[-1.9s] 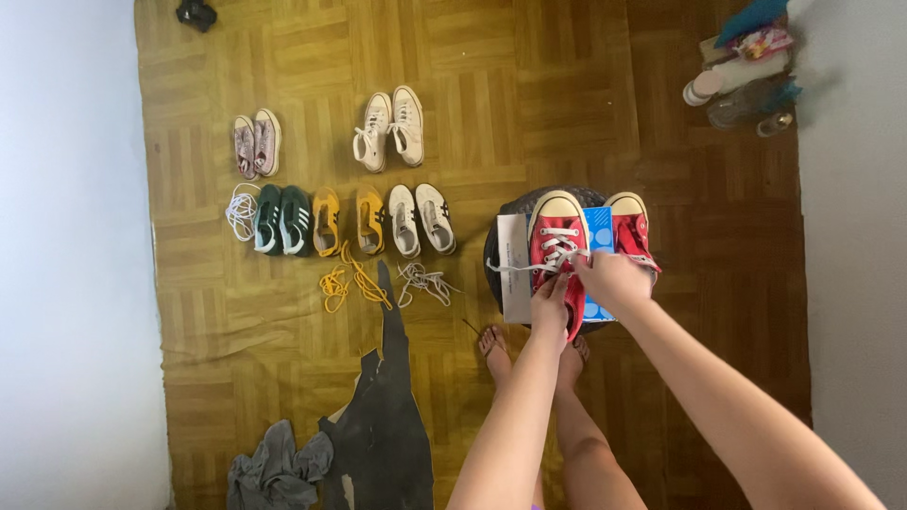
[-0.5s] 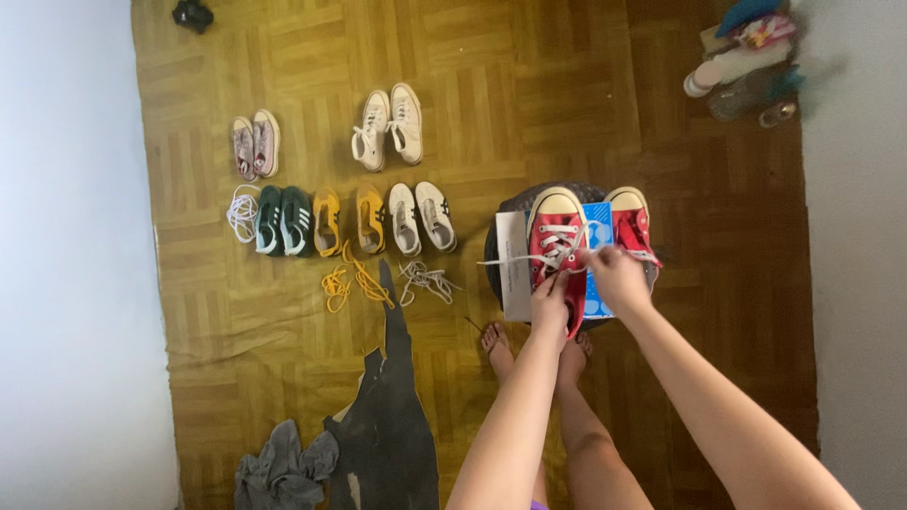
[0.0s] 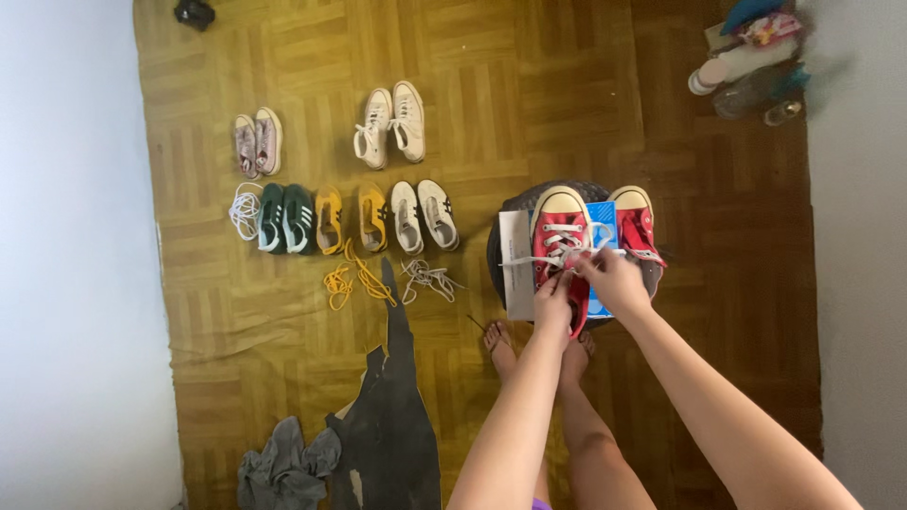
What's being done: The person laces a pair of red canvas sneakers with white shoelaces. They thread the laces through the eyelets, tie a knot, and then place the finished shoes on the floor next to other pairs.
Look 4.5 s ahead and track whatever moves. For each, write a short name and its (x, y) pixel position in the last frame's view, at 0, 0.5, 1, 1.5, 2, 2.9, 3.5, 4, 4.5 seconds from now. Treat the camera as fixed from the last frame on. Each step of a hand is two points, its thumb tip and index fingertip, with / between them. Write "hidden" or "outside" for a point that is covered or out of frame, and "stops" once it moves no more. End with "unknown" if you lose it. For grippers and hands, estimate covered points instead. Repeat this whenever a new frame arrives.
left hand: (568, 274)/(575, 272) (570, 274)/(579, 271) (567, 274)/(577, 270) (569, 274)/(580, 272) (569, 274)/(575, 274) (552, 288)/(555, 280) (558, 276)/(554, 275) (558, 270)/(555, 273) (560, 268)/(556, 271)
right hand: (579, 261)/(593, 264) (579, 267)/(591, 279) (581, 264)/(591, 274) (585, 265)/(584, 271) (645, 227)/(639, 240) (599, 293)/(586, 286) (548, 313)/(554, 299) (540, 312)/(582, 277) (565, 281)/(562, 273)

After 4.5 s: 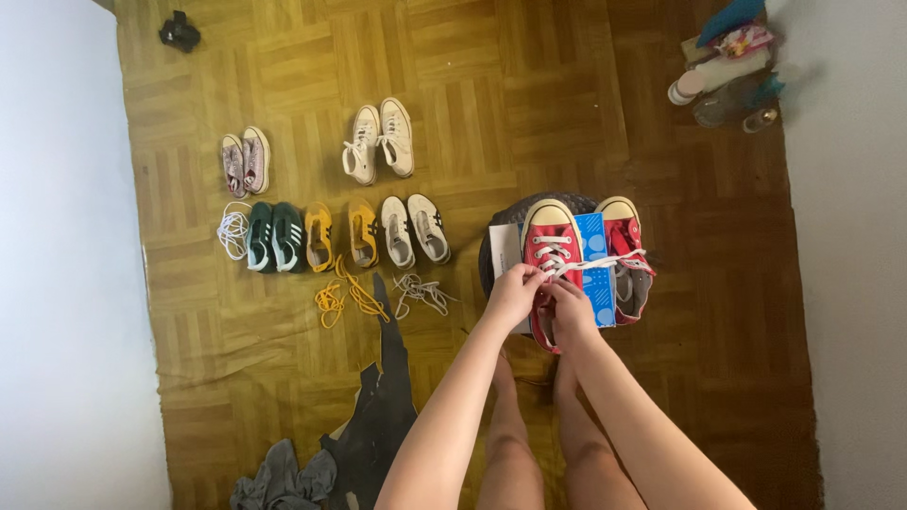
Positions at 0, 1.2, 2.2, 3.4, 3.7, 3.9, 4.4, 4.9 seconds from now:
left hand: (542, 273)/(539, 276) (541, 263)/(540, 252) (536, 277)/(527, 274) (540, 276)/(528, 287) (521, 261)/(515, 270) (535, 271)/(525, 281) (516, 255)/(513, 267) (522, 267)/(517, 279)

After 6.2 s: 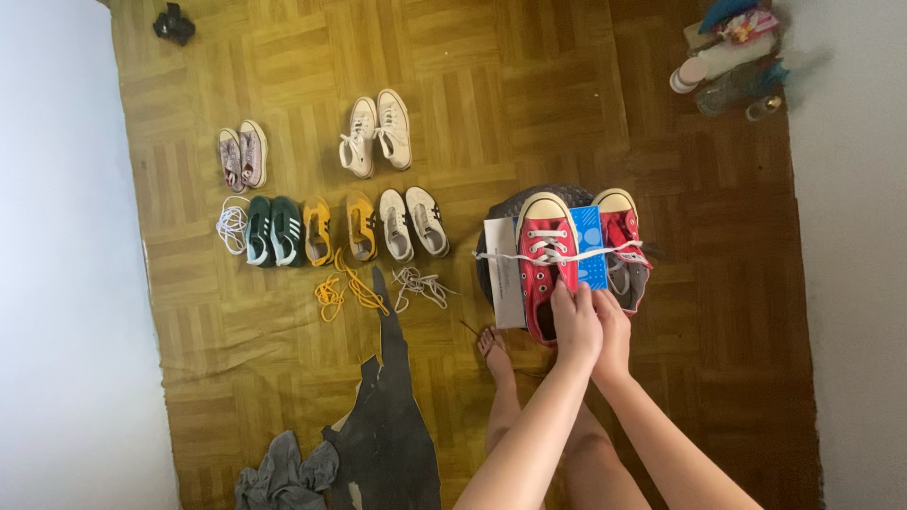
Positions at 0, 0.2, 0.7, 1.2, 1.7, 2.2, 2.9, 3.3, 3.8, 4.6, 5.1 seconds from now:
left hand: (580, 284)/(572, 272) (563, 286)/(559, 271) (555, 276)/(554, 262) (558, 276)/(558, 260) (556, 276)/(555, 267) stops
right hand: (577, 311)/(579, 303) (569, 316)/(571, 299) (569, 274)/(562, 249) (560, 267)/(566, 263) (562, 259)/(571, 248) (559, 257)/(571, 253) (569, 249)/(582, 248) (566, 255)/(571, 263) (566, 247)/(560, 260) (575, 243)/(575, 258) (573, 257)/(575, 270)

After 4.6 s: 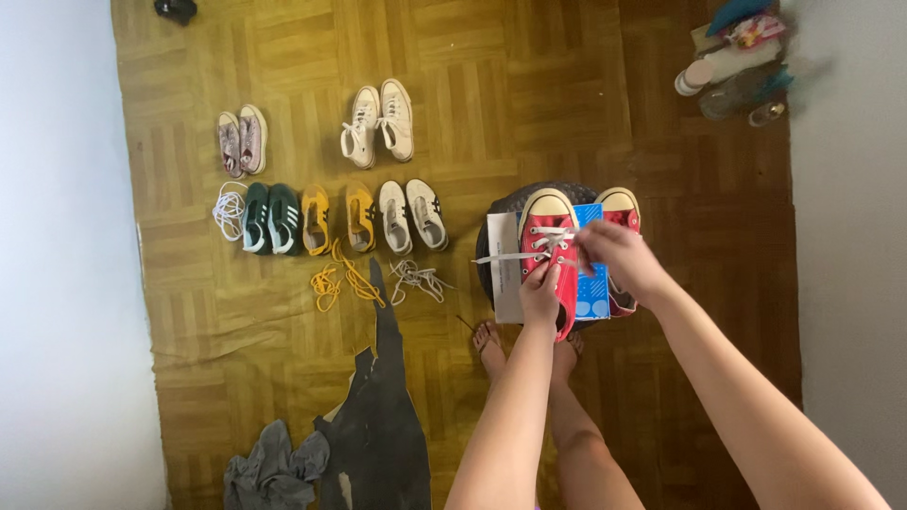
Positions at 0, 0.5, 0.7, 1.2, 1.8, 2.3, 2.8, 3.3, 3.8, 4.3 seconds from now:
white shoelace: (554, 242) (558, 243) (555, 242) (565, 241) (567, 242) (580, 247) (572, 250) (572, 250) (572, 250) (565, 252)
left hand: (555, 268)/(557, 261) (554, 268)/(555, 263) (555, 268)/(556, 263) (555, 267)/(556, 262) (556, 266)/(557, 259) (560, 270)/(556, 266) (548, 307)/(537, 285) (539, 301)/(527, 297) (544, 303)/(535, 298) (546, 269)/(541, 262)
right hand: (581, 238)/(580, 253) (578, 252)/(580, 265) (581, 236)/(571, 250) (592, 246)/(595, 249) (600, 235)/(587, 245) (681, 260)/(692, 267) (550, 287)/(540, 291) (555, 292)/(551, 292) (556, 266)/(551, 265) (550, 273)/(543, 265)

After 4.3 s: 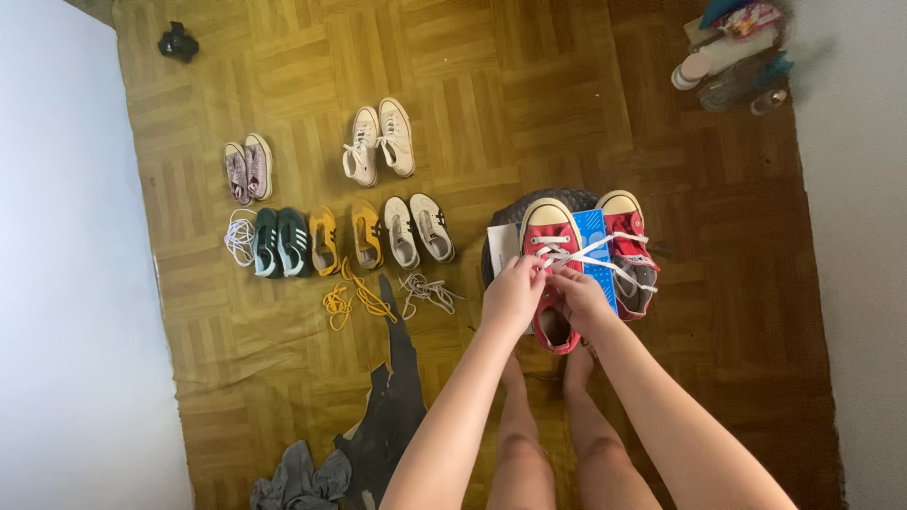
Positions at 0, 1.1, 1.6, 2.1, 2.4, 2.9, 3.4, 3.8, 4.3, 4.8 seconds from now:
left hand: (544, 272)/(540, 265) (557, 264)/(543, 259) (550, 266)/(538, 252) (539, 260)/(527, 268) (533, 259)/(520, 269) (525, 251)/(519, 261) (521, 246)/(510, 268) (517, 248)/(512, 254) (518, 246)/(515, 259) (533, 257)/(528, 266)

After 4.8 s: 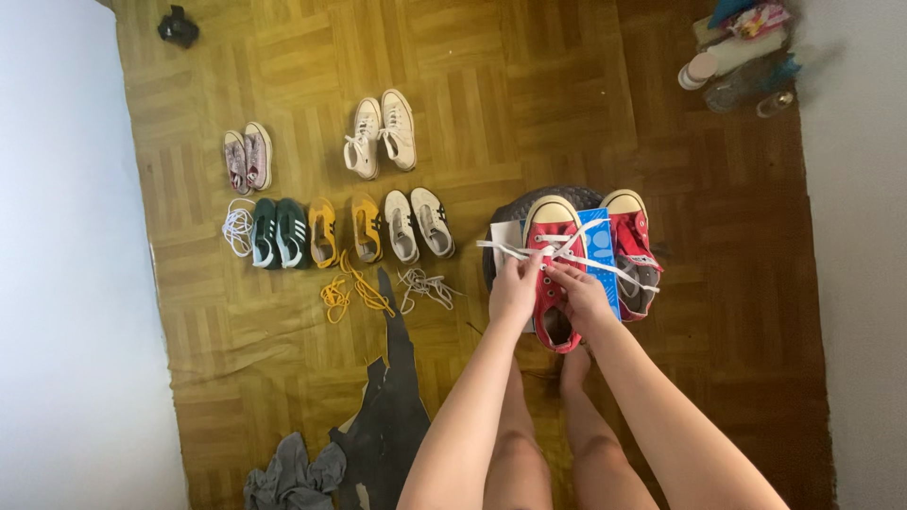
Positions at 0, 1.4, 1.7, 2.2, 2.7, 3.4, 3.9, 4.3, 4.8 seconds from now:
left hand: (532, 256)/(527, 265) (525, 250)/(524, 279) (515, 250)/(518, 263) (507, 282)/(524, 281) (566, 293)/(562, 278) (564, 264)/(568, 252) (572, 268)/(572, 252) (568, 284)/(565, 250) (563, 264)/(567, 250)
right hand: (552, 267)/(545, 262) (553, 266)/(550, 261) (554, 268)/(549, 263) (557, 335)/(562, 309) (571, 309)/(579, 296) (593, 280)/(598, 248) (589, 289)/(598, 300) (558, 258)/(574, 247) (562, 256)/(569, 253)

